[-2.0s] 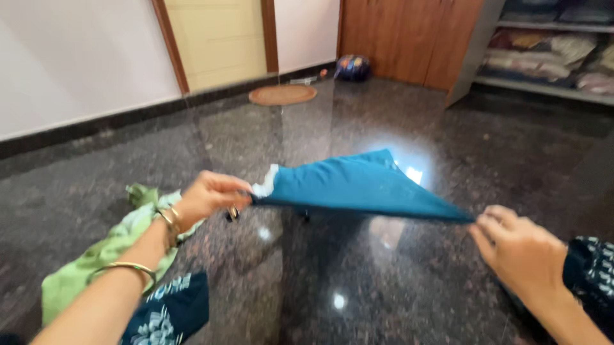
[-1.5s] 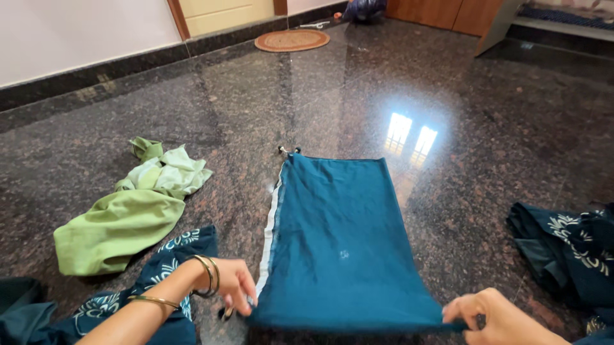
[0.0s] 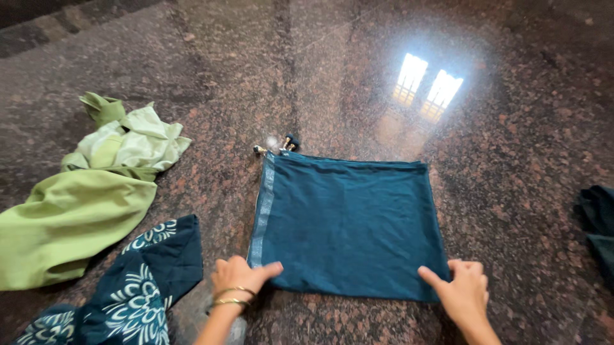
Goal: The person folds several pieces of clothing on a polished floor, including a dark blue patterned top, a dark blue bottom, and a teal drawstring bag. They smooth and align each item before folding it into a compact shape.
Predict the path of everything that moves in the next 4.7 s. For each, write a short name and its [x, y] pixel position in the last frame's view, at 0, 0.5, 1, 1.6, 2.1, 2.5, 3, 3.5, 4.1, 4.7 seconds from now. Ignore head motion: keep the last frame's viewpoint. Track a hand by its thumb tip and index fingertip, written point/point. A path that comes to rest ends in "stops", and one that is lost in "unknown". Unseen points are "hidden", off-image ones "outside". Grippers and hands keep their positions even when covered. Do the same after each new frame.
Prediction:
teal cloth with tassels (drawstring bag): [347, 228] [347, 202] [353, 82] [368, 257] [326, 268] [322, 267] [315, 322] [322, 318] [329, 319] [329, 325]
left hand: [278, 269]/[241, 269] [245, 217]/[235, 201] [197, 34]/[202, 25] [290, 323]/[293, 300] [270, 293]/[285, 298] [285, 314]/[271, 290] [239, 277]/[242, 245] [250, 327]/[251, 301] [262, 278]/[260, 263] [262, 303]/[262, 297]
right hand: [424, 274]/[449, 268] [464, 239]/[479, 228] [521, 72]/[521, 44] [467, 291]/[485, 280] [298, 335]/[276, 308] outside/[290, 322] outside [378, 321]/[375, 281] [387, 299]/[390, 276] [367, 292]/[375, 282]

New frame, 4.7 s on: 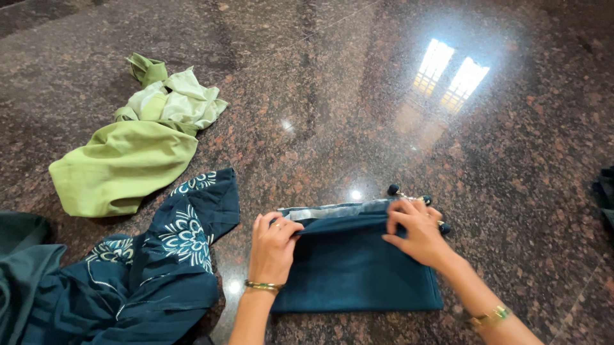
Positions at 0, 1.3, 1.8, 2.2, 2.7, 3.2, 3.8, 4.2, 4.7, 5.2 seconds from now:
teal cloth with tassels (drawstring bag): [353, 261] [351, 266] [347, 268] [352, 270] [352, 259] [343, 250] [352, 247] [374, 253] [366, 256] [371, 256]
left hand: [298, 235]/[299, 229] [299, 229]/[290, 225] [291, 224]/[274, 220] [315, 253]/[308, 249] [274, 234]/[261, 231] [285, 229]/[259, 232] [303, 240]/[299, 224] [381, 253]/[367, 231] [381, 307]/[367, 230] [370, 312]/[366, 236]
right hand: [386, 241]/[394, 232] [328, 240]/[318, 208] [320, 242]/[313, 217] [325, 250]/[310, 225] [419, 239]/[420, 234] [364, 242]/[371, 214] [313, 257]/[317, 225] [407, 240]/[394, 236] [385, 248]/[404, 244] [373, 278]/[367, 265]

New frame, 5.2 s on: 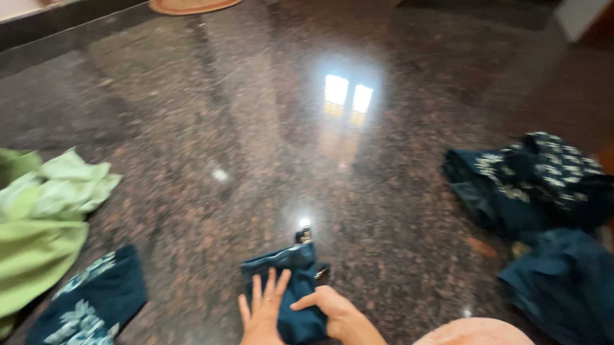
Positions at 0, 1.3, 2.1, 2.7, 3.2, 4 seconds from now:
teal cloth with tassels (drawstring bag): [291, 287] [575, 160] hidden hidden hidden hidden
dark blue floral patterned top: [86, 307] [86, 307] [86, 307] outside [211, 281] [185, 197]
dark blue pleated skirt with grey-teal lining: outside outside outside outside outside [101, 284]
left hand: [305, 343]/[283, 270] [455, 235]/[479, 200] [174, 257]/[160, 217] outside [1, 280]/[40, 273] [213, 267]/[231, 279]
right hand: [293, 309]/[288, 298] [559, 180]/[569, 184] [288, 246]/[286, 239] outside [330, 166]/[333, 158] [315, 184]/[312, 178]

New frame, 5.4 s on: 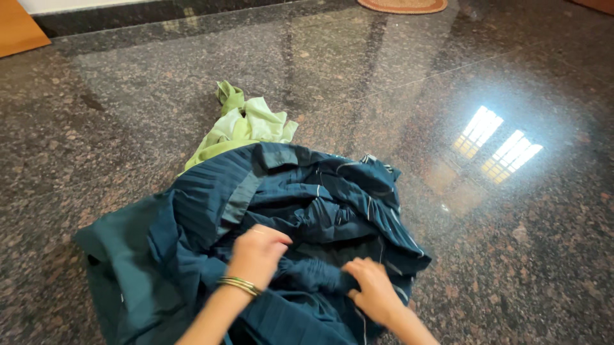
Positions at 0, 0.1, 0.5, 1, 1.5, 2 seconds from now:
dark blue pleated skirt with grey-teal lining: [259, 264] [255, 263] [277, 265] outside hidden hidden
left hand: [281, 245]/[284, 242] [323, 259]/[326, 249] [331, 215]/[336, 207] [563, 37]/[560, 3] unknown
right hand: [350, 296]/[342, 267] [350, 304]/[335, 280] [393, 338]/[395, 303] outside unknown

